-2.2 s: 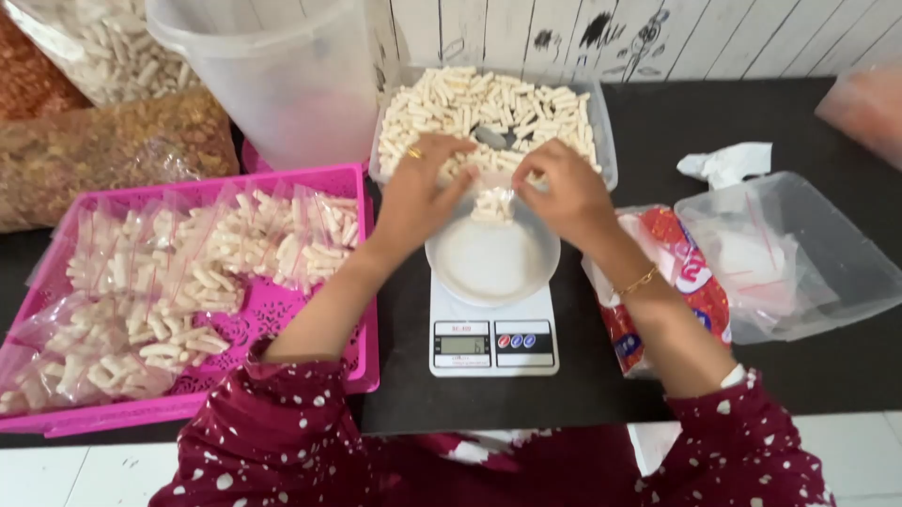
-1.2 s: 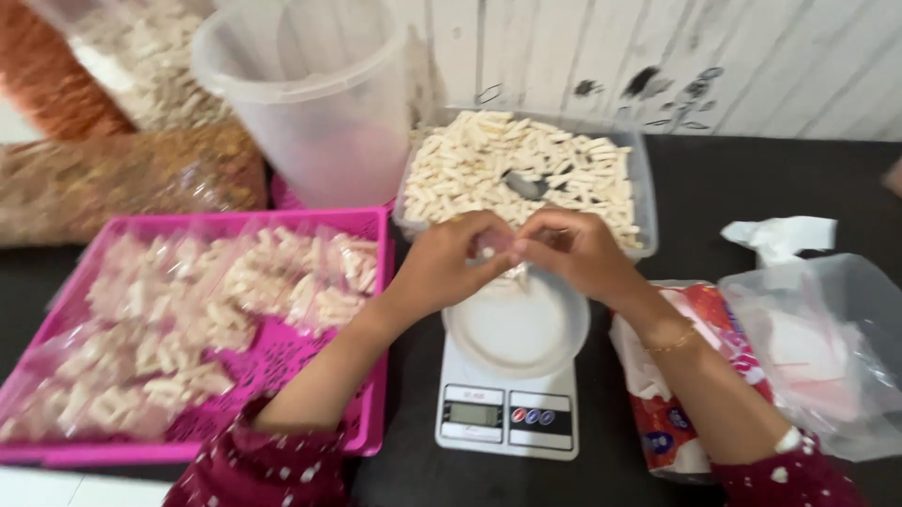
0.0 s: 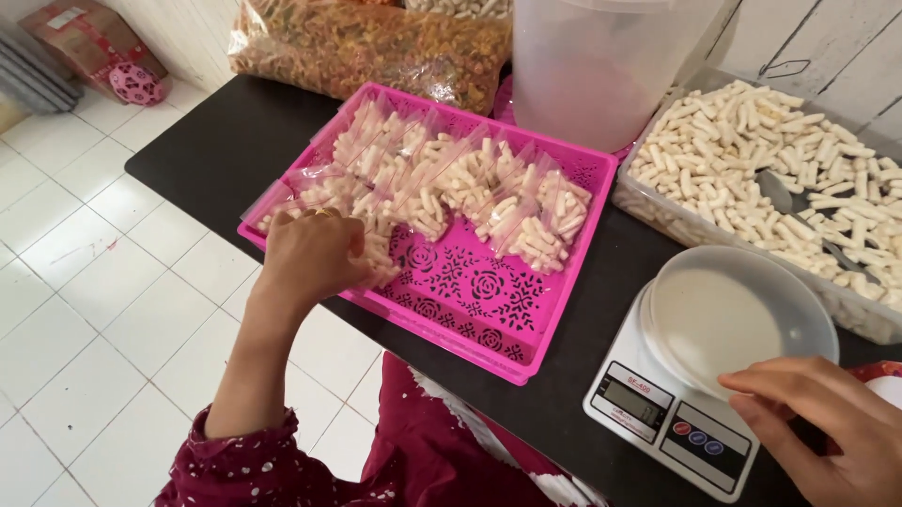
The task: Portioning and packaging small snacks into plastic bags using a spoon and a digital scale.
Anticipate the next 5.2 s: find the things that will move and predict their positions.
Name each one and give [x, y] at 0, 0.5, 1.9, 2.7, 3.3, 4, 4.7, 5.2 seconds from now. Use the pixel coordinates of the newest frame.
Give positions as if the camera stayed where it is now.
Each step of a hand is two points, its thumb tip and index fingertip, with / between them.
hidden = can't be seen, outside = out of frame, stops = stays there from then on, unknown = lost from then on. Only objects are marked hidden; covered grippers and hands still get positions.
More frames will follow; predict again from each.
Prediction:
small clear zip bag: hidden hidden outside outside [857, 170] [856, 168] [847, 171] [841, 172]
left hand: [357, 268]/[353, 258] [513, 226]/[499, 221] outside outside [845, 162]/[842, 135] [855, 172]/[852, 137] [838, 167]/[872, 140] [824, 170]/[841, 144]
right hand: [741, 398]/[722, 380] [854, 419]/[834, 394] outside outside [840, 178]/[874, 163] [854, 180]/[877, 171] [864, 173]/[872, 167] [868, 187]/[840, 187]

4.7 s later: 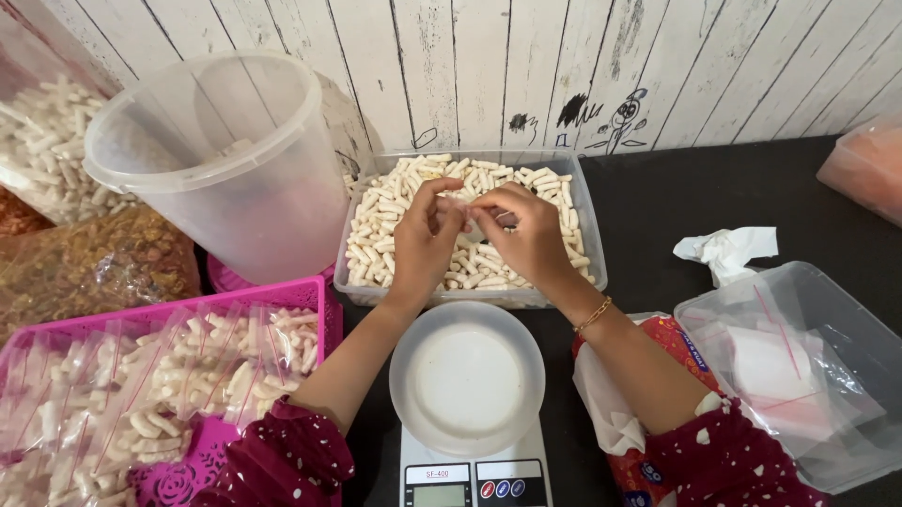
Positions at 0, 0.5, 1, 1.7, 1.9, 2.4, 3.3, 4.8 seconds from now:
small clear zip bag: [464, 214] [464, 215] [465, 235] [474, 250] [472, 249] [441, 221] [417, 205] [424, 211]
metal spoon: hidden hidden hidden hidden hidden [501, 242] [497, 227] [516, 221]
left hand: [458, 213]/[462, 187] [455, 217]/[452, 195] [475, 229]/[464, 202] [494, 248]/[478, 217] [498, 252]/[478, 217] [479, 220]/[444, 207] [448, 202]/[416, 184] [460, 203]/[426, 194]
right hand: [473, 211]/[473, 206] [483, 218]/[469, 226] [475, 226]/[460, 222] [471, 249]/[475, 240] [467, 245]/[477, 242] [533, 247]/[541, 249] [528, 206]/[519, 212] [541, 185]/[533, 196]

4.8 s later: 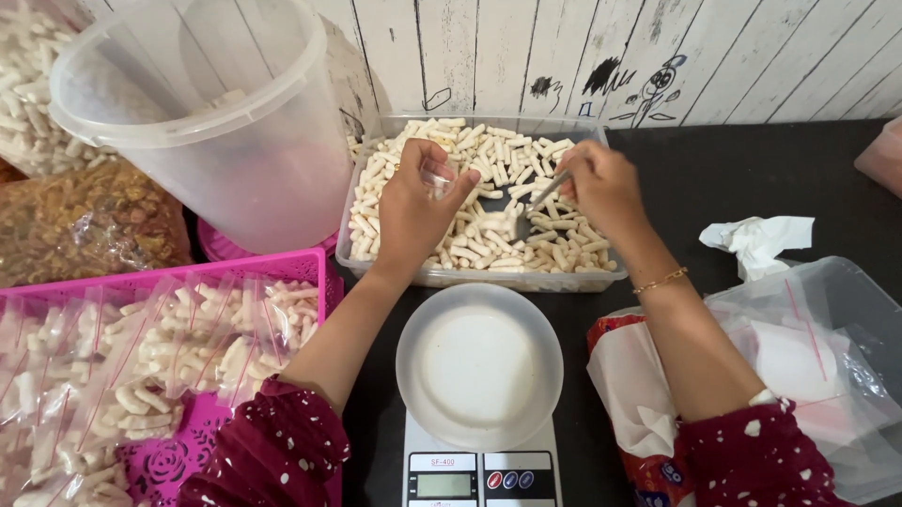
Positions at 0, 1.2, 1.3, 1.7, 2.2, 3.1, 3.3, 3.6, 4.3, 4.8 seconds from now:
metal spoon: [540, 199] [508, 144] [498, 159] [502, 155] [548, 169] [535, 145] [502, 146] [482, 151] [511, 144] [502, 151]
left hand: [479, 176]/[441, 164] [486, 192]/[444, 169] [491, 191]/[452, 166] [498, 192]/[459, 167] [464, 181]/[434, 166] [464, 194]/[439, 172] [478, 193]/[440, 175] [473, 182]/[433, 162] [479, 178]/[444, 161] [477, 180]/[441, 158]
right hand: [566, 159]/[556, 170] [566, 119]/[544, 133] [544, 134]/[531, 142] [568, 127]/[547, 142] [600, 125]/[587, 143] [626, 112]/[605, 123] [569, 120]/[554, 131] [543, 136]/[522, 147] [599, 118]/[577, 131] [588, 132]/[560, 144]

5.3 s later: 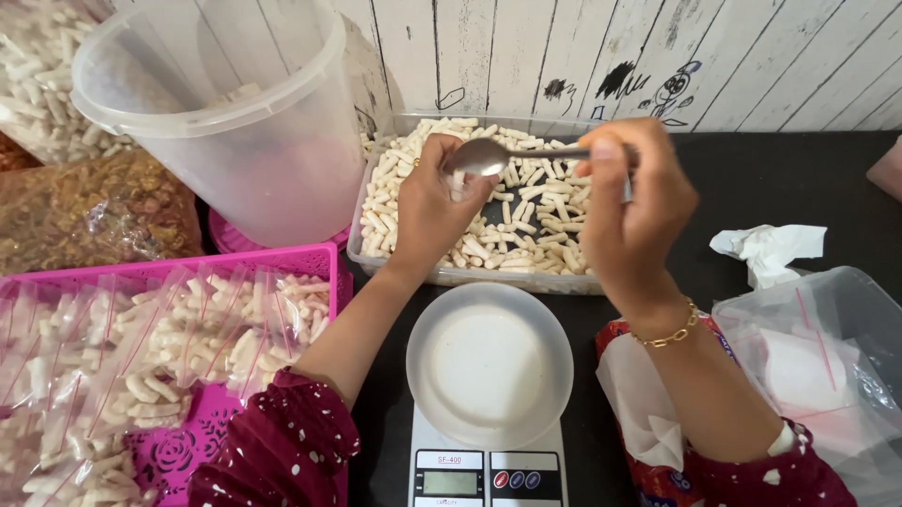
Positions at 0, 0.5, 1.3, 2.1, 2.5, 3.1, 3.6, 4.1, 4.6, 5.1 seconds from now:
small clear zip bag: [458, 184] [459, 186] [464, 191] [476, 193] [493, 189] [492, 301] [488, 329] [473, 325] [452, 332] [457, 332]
metal spoon: [521, 154] [520, 155] [514, 173] [536, 216] [519, 287] stops
left hand: [495, 182]/[464, 157] [498, 180]/[466, 157] [503, 186]/[473, 160] [479, 177]/[473, 150] [498, 181]/[493, 149] [399, 258]/[403, 236] [386, 270]/[397, 244] [449, 316]/[446, 267] [443, 298]/[441, 299] [446, 298]/[444, 303]
right hand: [609, 137]/[583, 150] [618, 143]/[590, 155] [593, 146]/[568, 164] [575, 197]/[567, 211] [521, 187]/[521, 172] [510, 295]/[507, 279] [539, 292]/[534, 268] [502, 287]/[503, 285] [524, 487]/outside [515, 474]/[506, 504]

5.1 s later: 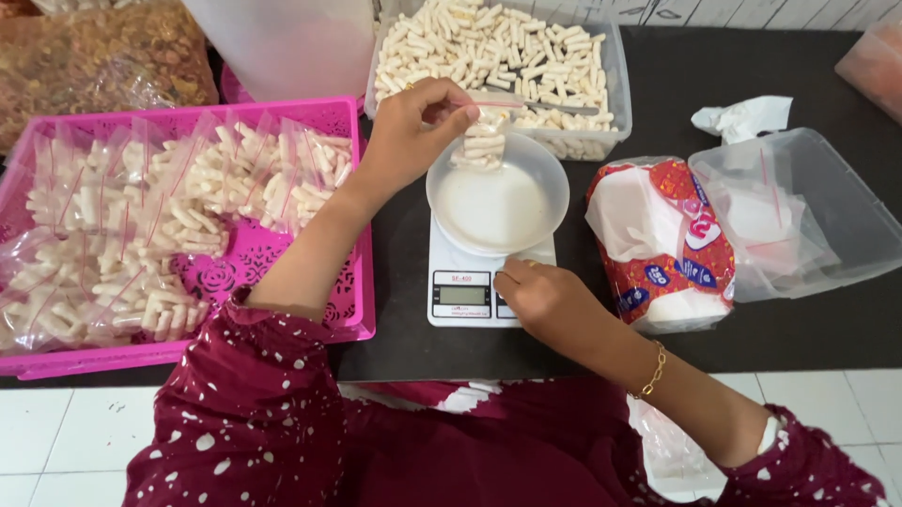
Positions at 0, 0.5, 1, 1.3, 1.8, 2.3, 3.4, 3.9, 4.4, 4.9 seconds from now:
small clear zip bag: [483, 137] [483, 139] [490, 150] [496, 139] [501, 153] [501, 153] [479, 39] [469, 64] [469, 65] [483, 48]
left hand: [474, 109]/[471, 117] [477, 112]/[472, 120] [488, 130]/[486, 125] [453, 79]/[466, 76] [439, 70]/[456, 76] [442, 72]/[456, 81] [498, 69]/[471, 20] [496, 83]/[467, 46] [495, 77]/[462, 39] [503, 62]/[480, 45]
right hand: [523, 277]/[516, 298] [530, 254]/[523, 269] [508, 124]/[509, 113] [520, 109]/[520, 115] [541, 112]/[539, 96] [542, 119]/[537, 99] [502, 21]/[492, 2] [497, 47]/[491, 41] [495, 40]/[501, 28] [500, 40]/[498, 31]

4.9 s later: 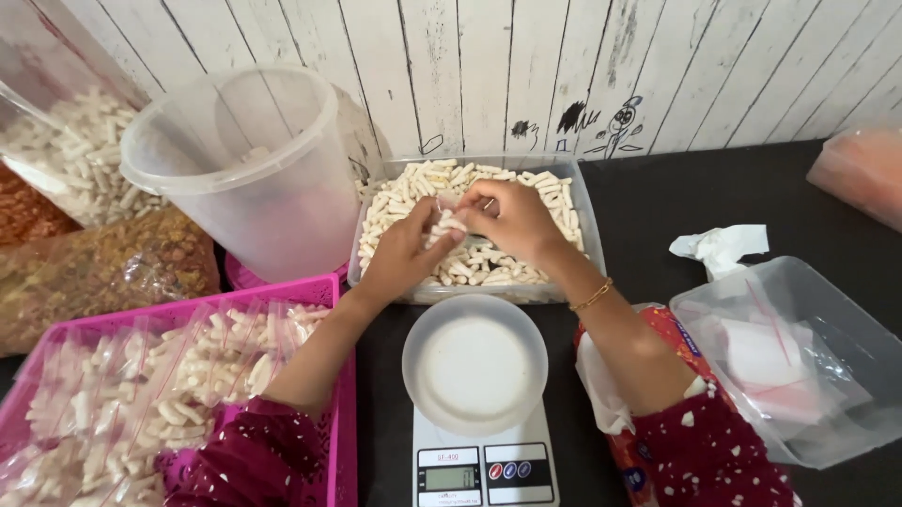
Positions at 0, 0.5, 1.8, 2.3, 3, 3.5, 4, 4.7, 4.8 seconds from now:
small clear zip bag: [447, 225] [470, 306] [440, 308] [417, 310] [237, 349] outside [160, 479] hidden hidden
left hand: [465, 237]/[444, 222] [395, 279]/[392, 253] [422, 315]/[416, 283] [409, 287]/[408, 283] [219, 327]/[212, 326] [99, 489]/[100, 502] [136, 464]/[61, 437] [664, 306]/[662, 294] [678, 313]/[674, 306]
right hand: [459, 220]/[457, 211] [473, 284]/[476, 291] [433, 291]/[443, 282] [408, 287]/[415, 288] [439, 249]/[430, 243] [429, 264]/[421, 256] [433, 261]/[420, 246] [741, 299]/[744, 294] [728, 310]/[748, 290]

